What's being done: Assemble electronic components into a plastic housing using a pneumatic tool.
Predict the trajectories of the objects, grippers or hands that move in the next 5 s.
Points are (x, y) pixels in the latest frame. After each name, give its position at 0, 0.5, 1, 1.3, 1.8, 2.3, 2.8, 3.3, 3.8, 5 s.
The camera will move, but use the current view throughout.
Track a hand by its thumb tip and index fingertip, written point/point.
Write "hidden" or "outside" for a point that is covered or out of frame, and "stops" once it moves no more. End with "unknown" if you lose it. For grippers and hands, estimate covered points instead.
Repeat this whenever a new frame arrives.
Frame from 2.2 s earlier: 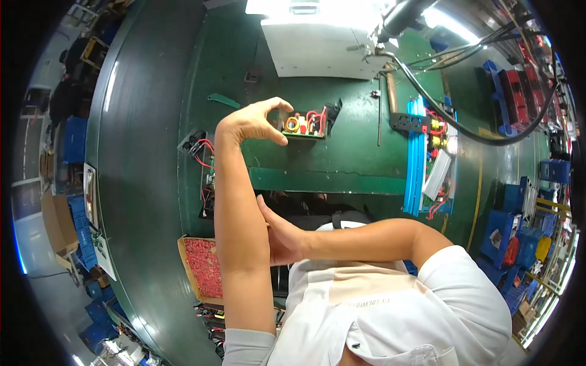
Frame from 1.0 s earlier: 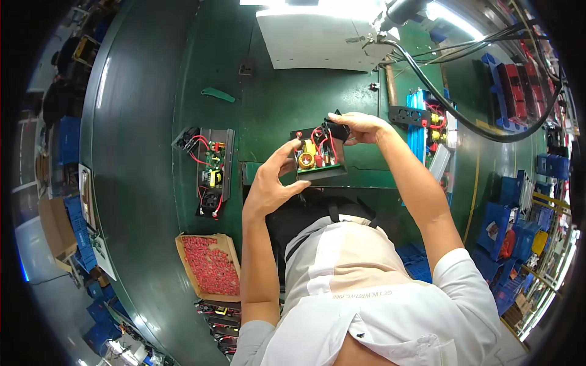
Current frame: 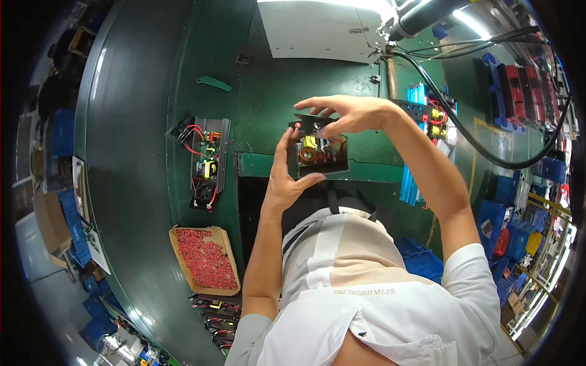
black inverter housing with circuit board: (320, 151) (310, 165) (312, 160) (309, 158) (306, 153) (307, 152) (314, 149) (312, 158) (314, 155) (320, 160)
black end panel with sockets: (317, 124) (304, 156) (309, 157) (310, 160) (314, 160) (313, 159) (310, 116) (312, 129) (317, 125) (316, 133)
left hand: (324, 177)/(291, 130) (322, 173)/(293, 125) (318, 172)/(296, 128) (319, 173)/(299, 131) (320, 174)/(292, 128) (318, 174)/(297, 129) (319, 173)/(290, 127) (308, 158)/(295, 136) (319, 170)/(281, 115) (330, 174)/(284, 121)
right hand: (320, 138)/(298, 109) (324, 175)/(297, 122) (304, 148)/(300, 114) (313, 145)/(306, 122) (305, 137)/(297, 129) (309, 134)/(299, 128) (326, 99)/(321, 97) (339, 144)/(307, 97) (334, 144)/(309, 114) (337, 150)/(309, 111)

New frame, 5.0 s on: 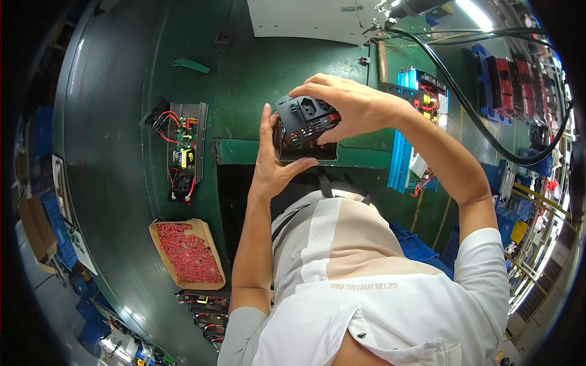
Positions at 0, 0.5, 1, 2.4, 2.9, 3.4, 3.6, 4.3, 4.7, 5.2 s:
black inverter housing with circuit board: (307, 146) (307, 147) (303, 150) (312, 136) (309, 134) (317, 130) (313, 132) stops
black end panel with sockets: (308, 118) (310, 119) (308, 130) (326, 138) (317, 134) (318, 125) (314, 128) (318, 126) (320, 126) (316, 129)
left hand: (318, 162)/(267, 104) (310, 163)/(285, 113) (307, 167)/(277, 108) (325, 154)/(295, 104) (318, 150)/(287, 109) (330, 158)/(284, 102) (326, 163)/(282, 102) (320, 163)/(284, 104) (317, 159)/(283, 110) (317, 160)/(287, 105)
right hand: (326, 137)/(295, 93) (337, 135)/(288, 92) (337, 141)/(282, 108) (312, 115)/(314, 105) (305, 98)/(302, 102) (329, 97)/(323, 96) (320, 101)/(319, 100) (327, 104)/(329, 98) (320, 105)/(324, 103) (318, 105)/(323, 103)

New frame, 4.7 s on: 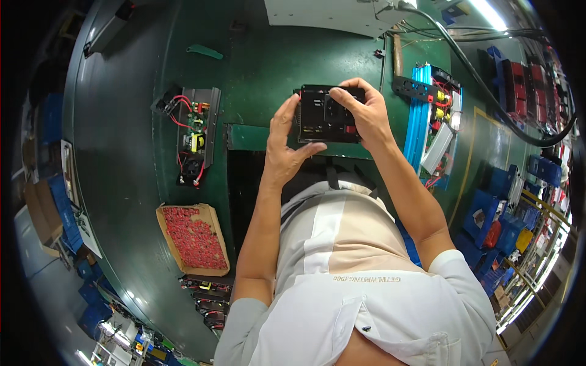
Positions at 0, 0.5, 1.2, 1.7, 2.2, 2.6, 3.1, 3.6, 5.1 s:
black inverter housing with circuit board: (322, 117) (323, 119) (324, 118) (328, 114) (332, 114) (332, 113) (329, 114) (327, 101) (320, 102)
black end panel with sockets: (331, 113) (327, 116) (328, 116) (330, 112) (333, 113) (333, 112) (331, 112) (328, 100) (320, 100)
left hand: (328, 147)/(294, 97) (327, 148)/(299, 92) (327, 130)/(298, 92) (330, 125)/(302, 95) (337, 126)/(307, 94) (335, 124)/(306, 93) (334, 125)/(305, 93) (333, 112)/(302, 83) (327, 111)/(295, 81)
right hand: (332, 93)/(336, 91) (329, 93)/(334, 92) (335, 91)/(340, 95) (331, 87)/(338, 90) (337, 89)/(343, 92) (338, 87)/(343, 93) (337, 87)/(340, 94) (333, 74)/(336, 82) (345, 66)/(329, 78)

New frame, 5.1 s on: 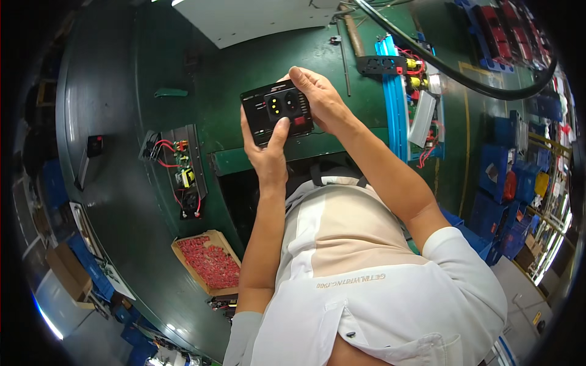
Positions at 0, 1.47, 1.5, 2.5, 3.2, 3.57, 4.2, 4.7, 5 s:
pneumatic screwdriver: hidden hidden hidden hidden hidden hidden hidden (477, 29) (479, 120)
right hand: (290, 72)/(281, 86) (280, 73)/(276, 86) (280, 73)/(276, 86) (281, 72)/(275, 88) (280, 71)/(274, 87) (286, 56)/(287, 43) outside unknown

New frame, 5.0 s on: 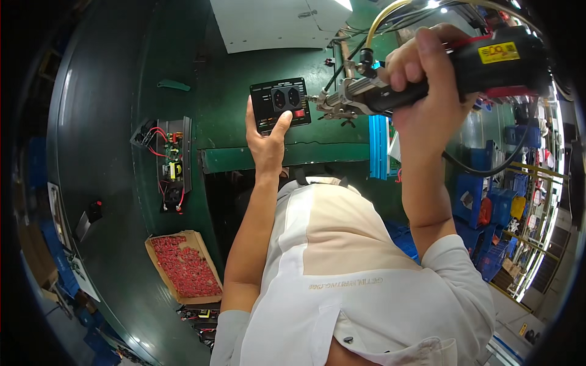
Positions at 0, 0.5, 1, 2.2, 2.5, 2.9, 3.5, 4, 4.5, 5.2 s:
black inverter housing with circuit board: (280, 107) (280, 108) (281, 108) (283, 107) (286, 105) (284, 110) (274, 113) (269, 114) stops
pneumatic screwdriver: (440, 78) (427, 80) (425, 79) (418, 87) (412, 81) (432, 41) (355, 38) (282, 54) (277, 50) (285, 47)
right hand: (426, 35)/(431, 29) (412, 41)/(419, 32) (408, 42)/(413, 34) (371, 53)/(384, 42) (366, 50)/(376, 35) outside outside outside outside outside

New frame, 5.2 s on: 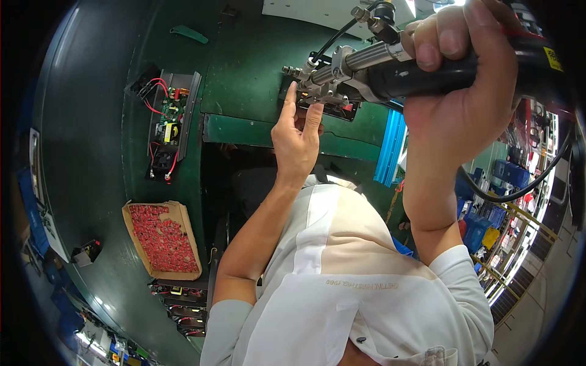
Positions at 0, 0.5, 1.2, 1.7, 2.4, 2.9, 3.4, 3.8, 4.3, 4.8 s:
black inverter housing with circuit board: (311, 95) (312, 94) (311, 93) (310, 94) (312, 95) (304, 117) (292, 87) (104, 151) (122, 209) (143, 221)
black end panel with sockets: (328, 89) (329, 88) (328, 87) (329, 89) (331, 91) (306, 135) (292, 132) (128, 173) (136, 217) (164, 234)
pneumatic screwdriver: (435, 71) (433, 69) (422, 63) (400, 52) (383, 56) (476, 36) hidden hidden hidden hidden
black inverter housing with circuit board: (87, 253) (87, 253) (87, 253) (87, 253) (87, 253) (87, 253) (87, 253) (87, 253) (87, 253) (90, 305)
left hand: (321, 103)/(294, 86) (322, 102)/(295, 85) (319, 99)/(297, 82) (310, 99)/(316, 116) (318, 101)/(323, 121) (290, 127)/(271, 113) (265, 133)/(256, 103) (99, 201)/(90, 189) (110, 239)/(109, 237) (112, 292)/(120, 299)
right hand: outside outside outside outside outside (500, 14)/(498, 13) unknown

